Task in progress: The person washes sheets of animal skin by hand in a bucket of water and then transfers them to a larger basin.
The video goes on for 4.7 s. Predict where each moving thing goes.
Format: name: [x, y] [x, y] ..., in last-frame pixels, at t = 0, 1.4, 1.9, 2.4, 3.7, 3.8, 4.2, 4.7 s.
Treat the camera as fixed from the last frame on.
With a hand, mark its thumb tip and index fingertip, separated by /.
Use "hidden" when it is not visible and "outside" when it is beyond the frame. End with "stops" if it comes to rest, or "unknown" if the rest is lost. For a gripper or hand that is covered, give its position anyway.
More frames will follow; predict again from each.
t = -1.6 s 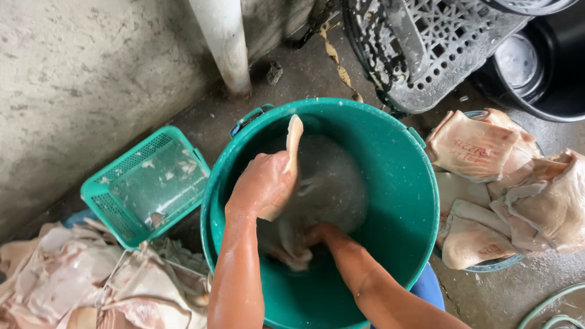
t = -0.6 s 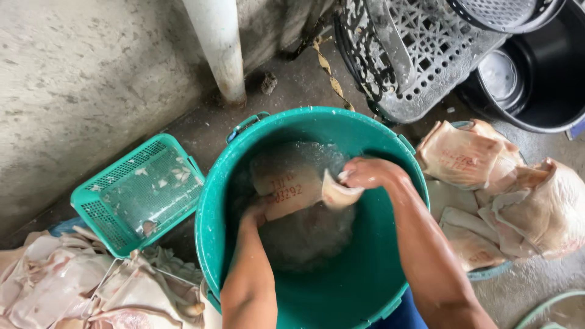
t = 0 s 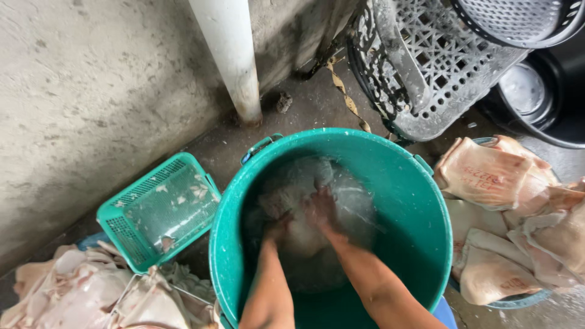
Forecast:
pale stamped animal skin sheets: [297, 215] [305, 190] [301, 221] [320, 193] [284, 203] [278, 191] [294, 218] [285, 225]
left hand: [293, 206]/[293, 205] [292, 218]/[297, 225] [289, 212]/[296, 217] [284, 210]/[292, 214] [283, 206]/[292, 209] [281, 206]/[290, 209] [276, 213]/[287, 215] [269, 211]/[280, 209]
right hand: [301, 203]/[306, 195] [326, 173]/[325, 175] [323, 201]/[328, 200] [345, 179]/[354, 176] [301, 209]/[302, 198] [304, 202]/[304, 193] [306, 203]/[309, 194] [303, 216]/[288, 221]

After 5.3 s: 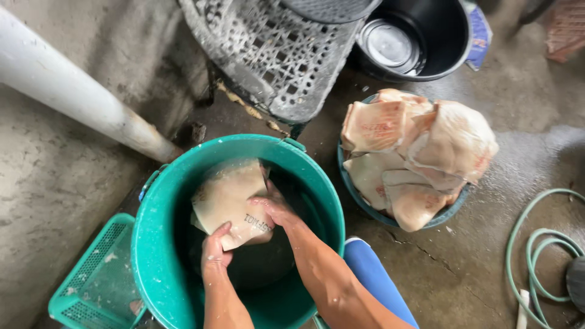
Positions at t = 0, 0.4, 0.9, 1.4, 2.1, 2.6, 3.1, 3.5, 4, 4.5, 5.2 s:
pale stamped animal skin sheets: [232, 205] [242, 195] [247, 238] [255, 237] [257, 230] [256, 227] stops
left hand: [229, 223]/[226, 215] [247, 266]/[228, 235] [266, 305]/[254, 291] [265, 309]/[253, 302] [262, 311]/[250, 305] [262, 309]/[251, 305] stops
right hand: [251, 201]/[255, 178] [298, 247]/[316, 182] [311, 281]/[325, 227] [307, 282]/[321, 231] [305, 283]/[314, 236] [303, 281]/[317, 233] stops

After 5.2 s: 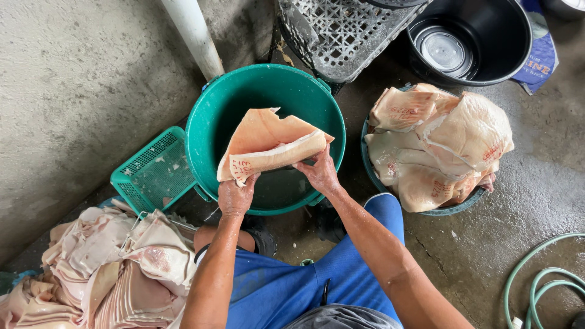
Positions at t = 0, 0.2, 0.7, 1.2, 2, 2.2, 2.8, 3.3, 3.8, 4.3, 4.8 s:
pale stamped animal skin sheets: [271, 145] [271, 146] [271, 149] [318, 122] [424, 152] [414, 156] [410, 179] stops
teal basin heaped with skins: [434, 149] [434, 149] [434, 149] [434, 149] [434, 149] [434, 149] [413, 156] [399, 164] [407, 169] [412, 168] [407, 164]
left hand: [258, 172]/[250, 173] [258, 172]/[251, 173] [259, 174]/[250, 173] [317, 133]/[309, 122] [439, 123]/[431, 120] [425, 129]/[414, 122] [380, 142]/[378, 140] [360, 160]/[346, 153] [367, 162]/[359, 163] [375, 164]/[367, 169] [372, 128]/[357, 129]
right hand: [293, 163]/[314, 134] [294, 163]/[314, 134] [295, 166]/[314, 138] [355, 146]/[387, 118] [463, 144]/[476, 146] [453, 151]/[468, 157] [425, 203]/[425, 207] [415, 220]/[407, 224] [428, 215]/[423, 213] [448, 207]/[443, 206] [441, 210]/[445, 210]

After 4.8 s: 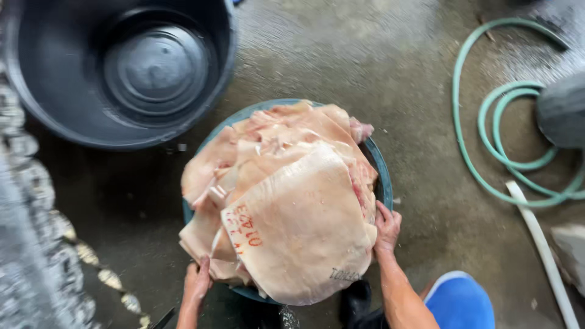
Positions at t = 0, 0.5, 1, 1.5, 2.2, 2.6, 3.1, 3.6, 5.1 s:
teal basin heaped with skins: [287, 201] [295, 175] [298, 170] [311, 159] [335, 120] [360, 75] [378, 30] outside outside
left hand: [205, 249]/[197, 258] [205, 217]/[214, 220] [216, 214]/[218, 220] [228, 200]/[227, 193] [263, 152]/[258, 163] [290, 84]/[271, 89] [309, 27]/[288, 39] outside outside
right hand: [377, 209]/[379, 202] [363, 236]/[366, 228] [379, 221]/[380, 213] [400, 206]/[401, 196] [436, 165]/[446, 158] [452, 121]/[468, 116] [472, 75]/[484, 75] [493, 25]/[505, 28] outside

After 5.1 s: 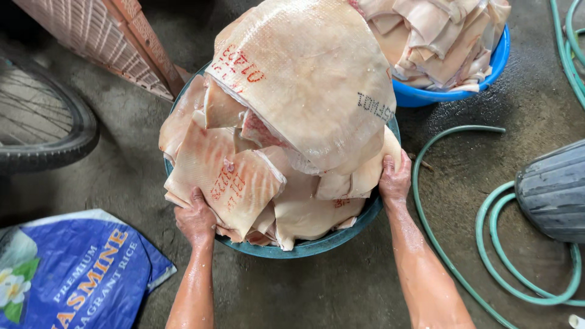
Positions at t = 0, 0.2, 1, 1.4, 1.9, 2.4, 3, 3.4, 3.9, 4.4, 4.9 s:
teal basin heaped with skins: [282, 144] [280, 136] [282, 145] [278, 147] [293, 230] stops
left hand: [197, 187]/[190, 205] [195, 175]/[188, 193] [193, 181]/[186, 196] [188, 175]/[175, 192] [212, 201]/[174, 169] outside outside outside outside outside outside
right hand: [387, 156]/[400, 149] [381, 149]/[394, 142] [379, 166]/[393, 161] [372, 170]/[388, 166] [311, 164]/[328, 134] outside outside outside outside outside outside

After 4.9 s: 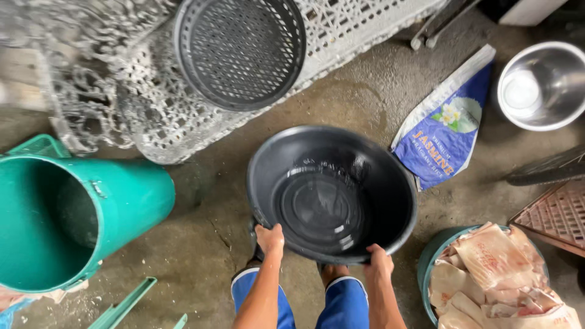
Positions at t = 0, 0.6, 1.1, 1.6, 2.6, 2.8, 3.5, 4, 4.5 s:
black plastic basin: [331, 196] [303, 221] [294, 219] [275, 231] [277, 220] [260, 245] stops
left hand: [277, 228]/[263, 227] [250, 270]/[248, 272] [259, 291]/[255, 296] [222, 286]/[221, 289] [216, 241]/[203, 219] [222, 247]/[215, 221] [129, 290]/[114, 261] outside [23, 211]/[13, 187]
right hand: [372, 248]/[378, 245] [314, 250]/[338, 239] [256, 251]/[290, 224] [275, 293]/[305, 281] [259, 297]/[261, 296] [257, 298]/[263, 298] [181, 308]/[231, 307] outside/[4, 245] [37, 207]/[38, 181]

